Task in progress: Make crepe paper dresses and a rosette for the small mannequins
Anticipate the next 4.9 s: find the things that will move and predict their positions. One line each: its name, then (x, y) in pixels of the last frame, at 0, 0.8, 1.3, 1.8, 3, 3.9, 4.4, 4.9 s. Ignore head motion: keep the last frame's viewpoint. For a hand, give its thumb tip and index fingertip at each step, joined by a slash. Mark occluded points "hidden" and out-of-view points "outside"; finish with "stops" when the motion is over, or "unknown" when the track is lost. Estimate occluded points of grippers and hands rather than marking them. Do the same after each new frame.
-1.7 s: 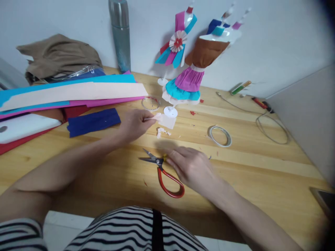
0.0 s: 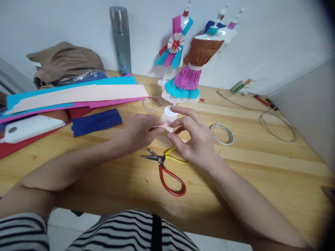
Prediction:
left hand: (161, 127)/(158, 133) (162, 129)/(162, 134) (162, 129)/(163, 131) (164, 132)/(163, 135) (163, 136)/(164, 120) (167, 133)/(168, 129) (172, 134)/(167, 129) (169, 131)/(165, 140)
right hand: (167, 134)/(169, 131) (167, 131)/(170, 130) (171, 130)/(173, 135) (168, 132)/(176, 138) (168, 128)/(175, 135) (167, 133)/(166, 134) (166, 133)/(170, 133) (166, 134)/(169, 139)

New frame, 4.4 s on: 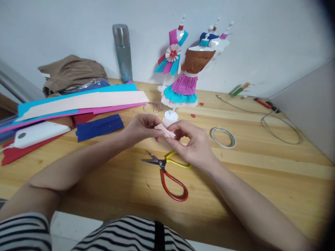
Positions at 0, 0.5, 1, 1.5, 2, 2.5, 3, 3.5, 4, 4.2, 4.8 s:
pleated pale pink crepe paper piece: (165, 130) (163, 133) (166, 135) (166, 141) (168, 132) (168, 130) (168, 135) (167, 132) stops
left hand: (171, 137)/(166, 132) (169, 135)/(165, 143) (170, 145)/(160, 148) (174, 152)/(166, 154) (174, 138)/(172, 132) (177, 140)/(171, 137) (173, 141)/(172, 127) (170, 143)/(167, 128) (162, 136)/(161, 138) (168, 143)/(166, 138) (170, 139)/(166, 135)
right hand: (165, 137)/(169, 137) (166, 137)/(168, 142) (162, 139)/(165, 136) (160, 142)/(168, 140) (168, 129)/(175, 134) (168, 136)/(169, 125) (166, 139)/(165, 135) (168, 134)/(169, 134) (165, 135)/(166, 134) stops

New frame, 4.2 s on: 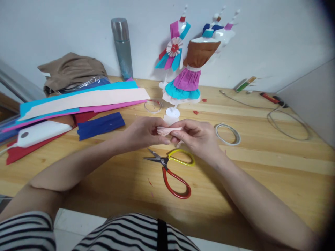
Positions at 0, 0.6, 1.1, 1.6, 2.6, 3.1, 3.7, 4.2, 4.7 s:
left hand: (170, 141)/(168, 136) (172, 136)/(167, 133) (173, 132)/(169, 127) (171, 135)/(169, 126) (170, 135)/(165, 129) (174, 135)/(164, 130) (175, 132)/(165, 133) (168, 131)/(163, 133) (164, 132)/(161, 132)
right hand: (169, 131)/(169, 132) (168, 133)/(167, 130) (167, 131)/(171, 126) (169, 130)/(175, 130) (169, 130)/(171, 130) (168, 130)/(171, 130) (168, 129)/(171, 131) (167, 130)/(171, 129) (171, 131)/(173, 128)

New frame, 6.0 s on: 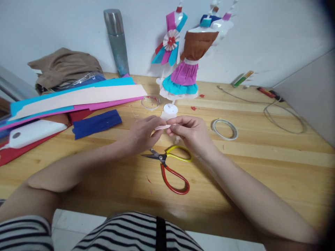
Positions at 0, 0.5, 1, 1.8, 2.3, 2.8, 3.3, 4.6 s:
scissors with red and yellow handles: (166, 160) (166, 160) (166, 160) (166, 160) (166, 160) (166, 160) (166, 160) (182, 161)
pleated pale pink crepe paper piece: (163, 128) (164, 126) (164, 123) (164, 125) (166, 126) (167, 126) (167, 126) (146, 149)
left hand: (160, 129)/(163, 128) (159, 128)/(163, 129) (159, 129)/(161, 125) (162, 127)/(157, 133) (164, 128)/(164, 132) (162, 130)/(157, 132) (164, 126)/(160, 132) (150, 153)/(142, 162)
right hand: (168, 127)/(168, 124) (163, 129)/(166, 128) (166, 124)/(170, 127) (165, 125)/(169, 128) (164, 128)/(169, 131) (163, 128)/(167, 131) (163, 128)/(167, 131) (180, 173)/(172, 150)

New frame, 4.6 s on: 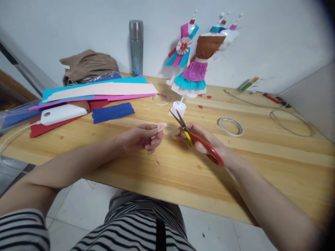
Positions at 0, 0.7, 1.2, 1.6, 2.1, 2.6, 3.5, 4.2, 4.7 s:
scissors with red and yellow handles: (192, 137) (183, 153) (182, 152) (184, 152) (182, 153) (182, 154) (189, 156) (192, 150) (180, 156)
pleated pale pink crepe paper piece: (161, 127) (165, 141) (165, 143) (165, 143) (165, 143) (164, 142) (165, 142) (163, 139) (164, 136)
left hand: (163, 130)/(156, 139) (168, 146)/(159, 153) (170, 148)/(161, 154) (170, 146)/(160, 155) (169, 148)/(161, 155) (168, 147)/(161, 154) (168, 145)/(159, 153) (166, 142)/(156, 149) (161, 136)/(160, 140)
right hand: (190, 146)/(182, 133) (167, 164)/(167, 146) (168, 163)/(168, 148) (169, 164)/(172, 148) (168, 165)/(170, 150) (169, 162)/(172, 151) (174, 159)/(179, 153) (178, 151)/(181, 148) (176, 155)/(172, 146)

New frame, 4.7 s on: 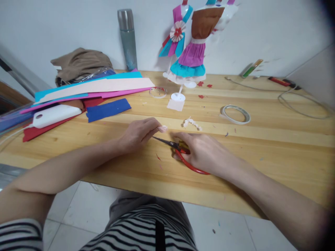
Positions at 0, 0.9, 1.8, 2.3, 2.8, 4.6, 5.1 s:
scissors with red and yellow handles: (181, 149) (178, 151) (169, 149) stops
pleated pale pink crepe paper piece: (162, 129) (164, 135) (159, 121) stops
crinkled pale pink paper trimming: (192, 123) (192, 123) (207, 118) (213, 117) (225, 126) hidden hidden
left hand: (159, 129)/(158, 134) (155, 135)/(158, 137) (156, 122)/(155, 128) (157, 122)/(154, 128) (155, 122)/(155, 129) (161, 122)/(150, 132) (160, 123)/(153, 133)
right hand: (177, 149)/(173, 140) (174, 154)/(169, 143) (172, 134)/(172, 137) (225, 115)/(221, 115) (231, 122)/(222, 125) unknown

